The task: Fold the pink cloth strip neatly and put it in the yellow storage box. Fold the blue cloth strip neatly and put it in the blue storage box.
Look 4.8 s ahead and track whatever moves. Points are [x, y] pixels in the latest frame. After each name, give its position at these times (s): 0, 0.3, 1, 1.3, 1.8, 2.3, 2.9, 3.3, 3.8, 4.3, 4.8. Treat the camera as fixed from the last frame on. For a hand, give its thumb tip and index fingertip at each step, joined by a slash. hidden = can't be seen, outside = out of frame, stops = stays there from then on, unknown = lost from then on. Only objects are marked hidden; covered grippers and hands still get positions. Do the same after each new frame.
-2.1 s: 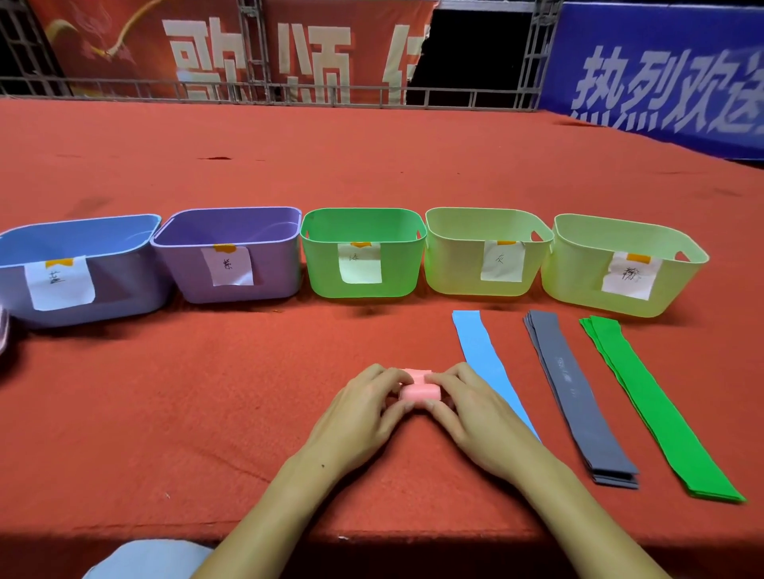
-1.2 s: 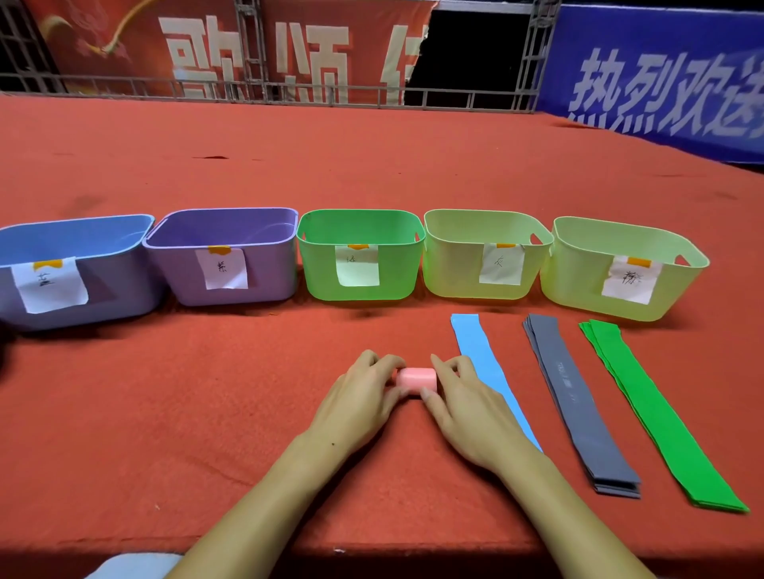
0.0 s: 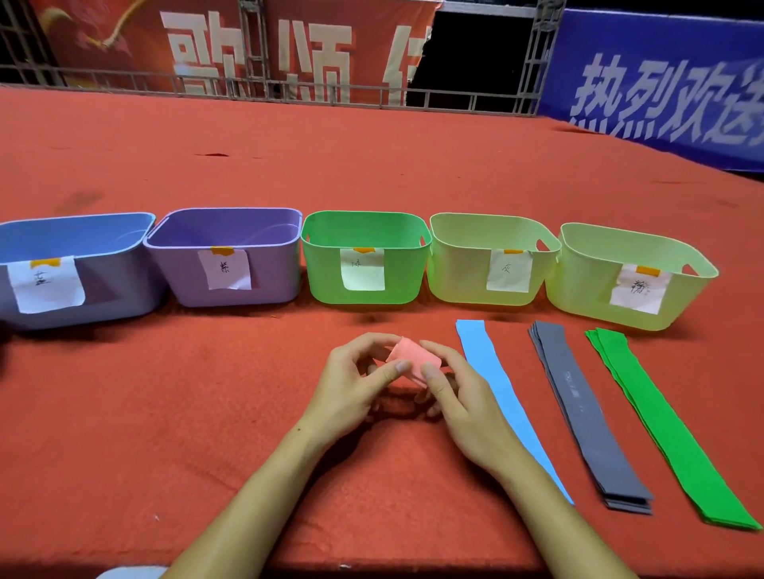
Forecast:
pink cloth strip: [414, 359] [406, 354] [576, 312] [628, 268] [614, 243] hidden hidden hidden hidden hidden hidden
left hand: [404, 362]/[402, 342] [394, 357]/[391, 342] [561, 320]/[553, 295] [616, 275]/[606, 251] [598, 243]/[596, 230] [598, 247]/[577, 261] [603, 239]/[598, 245] [577, 264]/[568, 268] [525, 431]/[513, 422] [542, 516]/[521, 477] [536, 490]/[522, 472]
right hand: [425, 365]/[417, 345] [404, 369]/[411, 342] [568, 334]/[590, 304] [626, 284]/[642, 261] [617, 254]/[627, 236] [611, 269]/[607, 266] [624, 251]/[622, 241] [606, 279]/[606, 263] [545, 442]/[538, 430] [556, 511]/[547, 489] [556, 510]/[551, 495]

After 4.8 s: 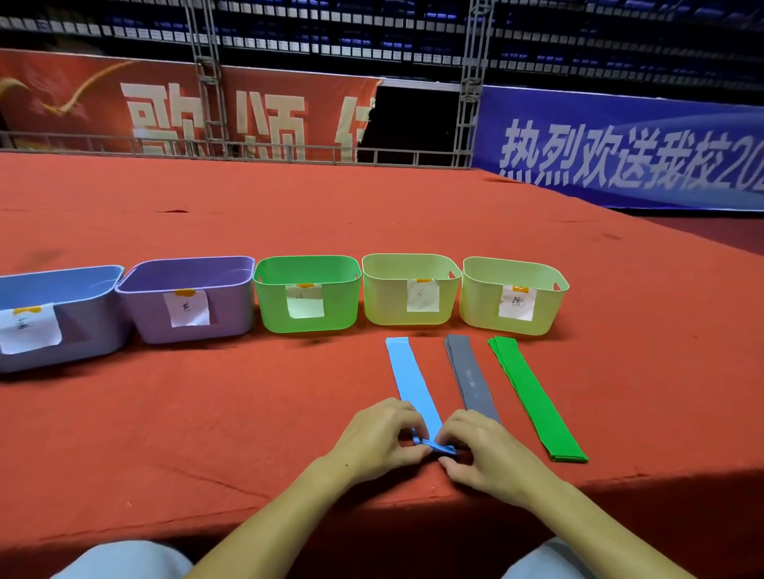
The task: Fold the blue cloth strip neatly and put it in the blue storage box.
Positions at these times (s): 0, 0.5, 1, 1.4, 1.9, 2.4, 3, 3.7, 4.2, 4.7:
blue cloth strip: [413, 390] [390, 385] [363, 386] [355, 396] [366, 401] [351, 398] [347, 384] stops
left hand: [429, 447]/[422, 438] [362, 429]/[363, 422] [309, 430]/[314, 424] [299, 438]/[304, 431] [303, 433]/[308, 423] [306, 442]/[308, 434] [319, 423]/[316, 422] [317, 434]/[322, 419] [318, 426]/[322, 417] [318, 424]/[321, 408]
right hand: [443, 459]/[441, 450] [376, 448]/[375, 436] [325, 443]/[322, 436] [359, 391]/[360, 394] [399, 360]/[397, 358] [371, 351]/[373, 335] [331, 436]/[329, 421] [335, 422]/[338, 424] [324, 431]/[331, 413] [327, 425]/[332, 416]

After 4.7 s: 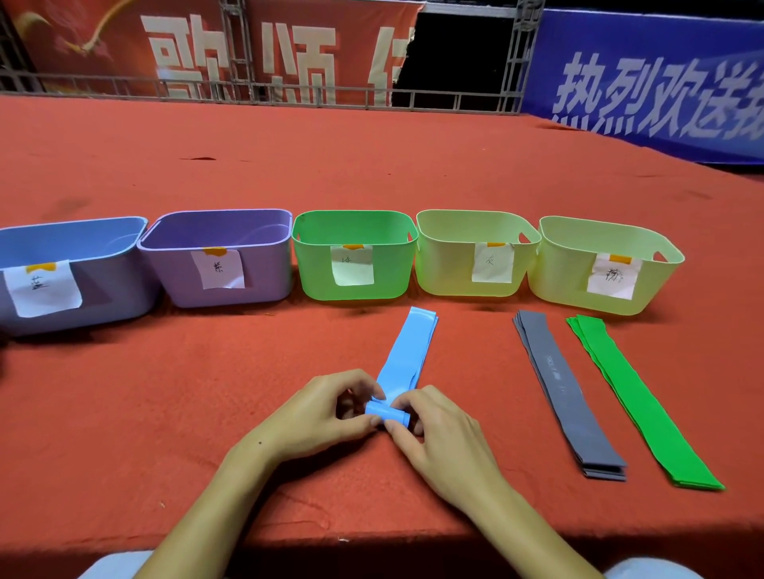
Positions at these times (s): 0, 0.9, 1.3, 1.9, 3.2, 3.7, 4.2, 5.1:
left hand: [375, 420]/[380, 401] [378, 410]/[384, 395] [382, 395]/[387, 387] [381, 388]/[389, 375] [386, 399]/[392, 372] [388, 417]/[391, 386] [391, 415]/[397, 383] [393, 408]/[400, 381]
right hand: [388, 424]/[393, 411] [393, 412]/[403, 409] [391, 415]/[396, 390] [395, 404]/[401, 389] [403, 400]/[403, 385] [406, 402]/[404, 393] [408, 400]/[404, 392] [403, 406]/[408, 385]

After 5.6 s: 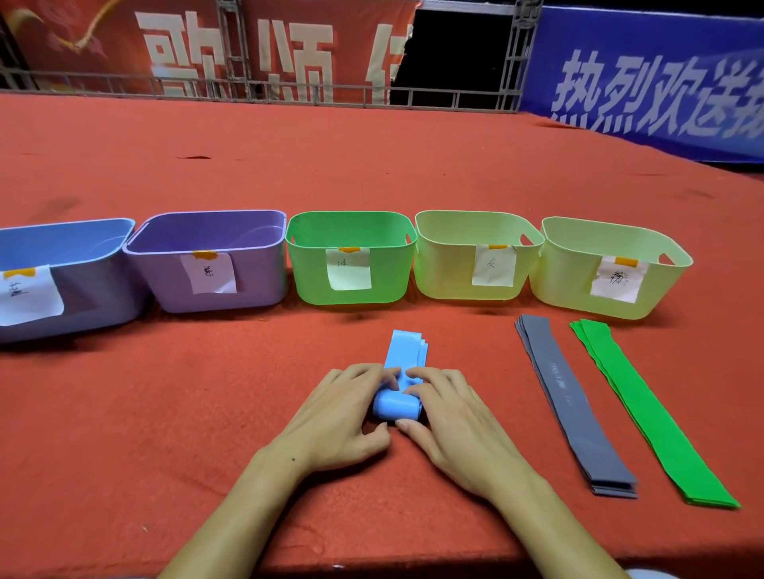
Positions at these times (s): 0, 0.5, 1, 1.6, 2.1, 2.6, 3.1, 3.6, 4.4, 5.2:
blue cloth strip: [401, 386] [402, 383] [404, 385] [404, 387] [404, 385] [401, 389] [399, 387] [395, 375] [388, 373] [385, 358]
left hand: [385, 425]/[395, 388] [391, 424]/[403, 379] [389, 408]/[395, 387] [389, 398]/[399, 370] [391, 402]/[395, 378] [388, 390]/[390, 372] [386, 397]/[384, 376] [379, 390]/[379, 365] [376, 382]/[376, 360] [367, 366]/[370, 341]
right hand: [402, 421]/[405, 397] [405, 413]/[406, 391] [403, 415]/[406, 385] [405, 416]/[407, 391] [409, 406]/[411, 383] [406, 406]/[409, 385] [400, 415]/[408, 376] [403, 389]/[405, 358] [398, 374]/[393, 353] [385, 372]/[391, 341]

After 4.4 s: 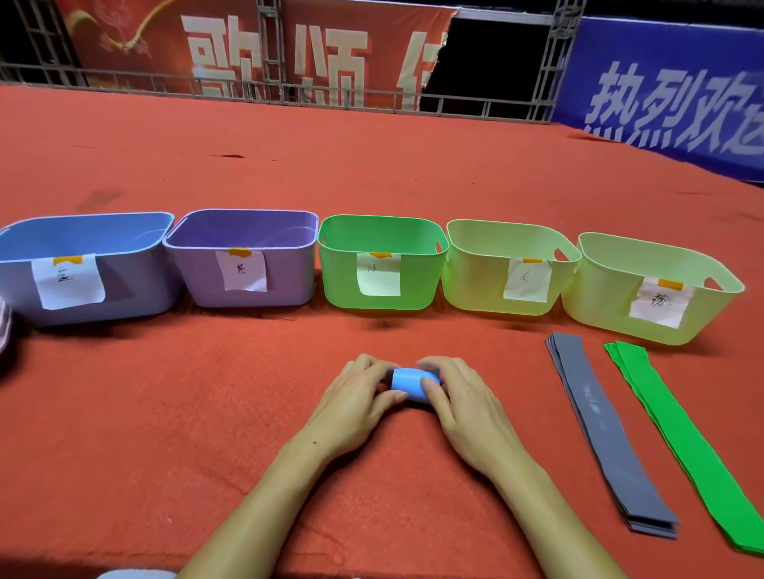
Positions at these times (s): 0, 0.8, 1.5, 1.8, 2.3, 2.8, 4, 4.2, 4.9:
blue cloth strip: [414, 383] [413, 367] [393, 364] [379, 367] [319, 374] [191, 305] [104, 248] hidden hidden
left hand: [402, 391]/[402, 369] [394, 375]/[399, 350] [385, 373]/[372, 341] [369, 386]/[364, 337] [313, 385]/[322, 344] [191, 321]/[185, 275] [88, 260]/[97, 246] [89, 261]/[100, 241] [169, 264]/[180, 244]
right hand: [426, 385]/[420, 363] [412, 382]/[419, 351] [394, 384]/[398, 349] [381, 384]/[386, 356] [323, 381]/[330, 352] [217, 328]/[225, 289] [129, 254]/[128, 246] [126, 254]/[125, 239] [225, 260]/[229, 254]

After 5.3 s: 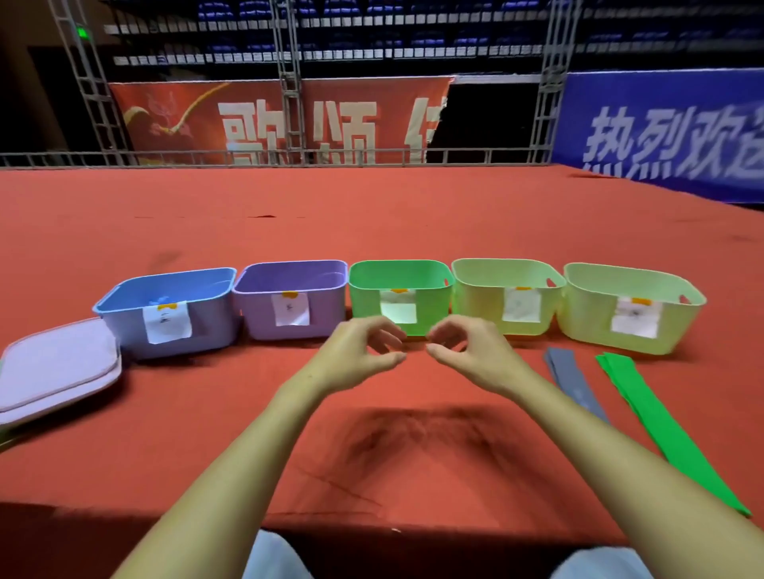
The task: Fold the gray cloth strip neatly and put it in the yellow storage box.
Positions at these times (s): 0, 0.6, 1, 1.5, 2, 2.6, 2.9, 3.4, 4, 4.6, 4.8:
gray cloth strip: [575, 387] [575, 387] [589, 413] [581, 408] [528, 395] [489, 403] [490, 403] [493, 397] [499, 407] stops
left hand: [400, 359]/[401, 341] [584, 466]/[587, 443] [620, 495]/[613, 466] [572, 459]/[575, 448] [468, 428]/[470, 422] [418, 429]/[429, 418] [424, 428]/[439, 418] [453, 434]/[456, 420] [470, 454]/[473, 440] [472, 448]/[467, 439] [469, 442]/[469, 434]
right hand: [430, 351]/[431, 344] [619, 471]/[621, 457] [640, 506]/[633, 483] [597, 472]/[597, 462] [487, 434]/[487, 427] [536, 384]/[556, 373] [534, 375]/[533, 358] [467, 434]/[470, 424] [482, 472]/[486, 462] [486, 463]/[488, 454] [484, 456]/[486, 450]

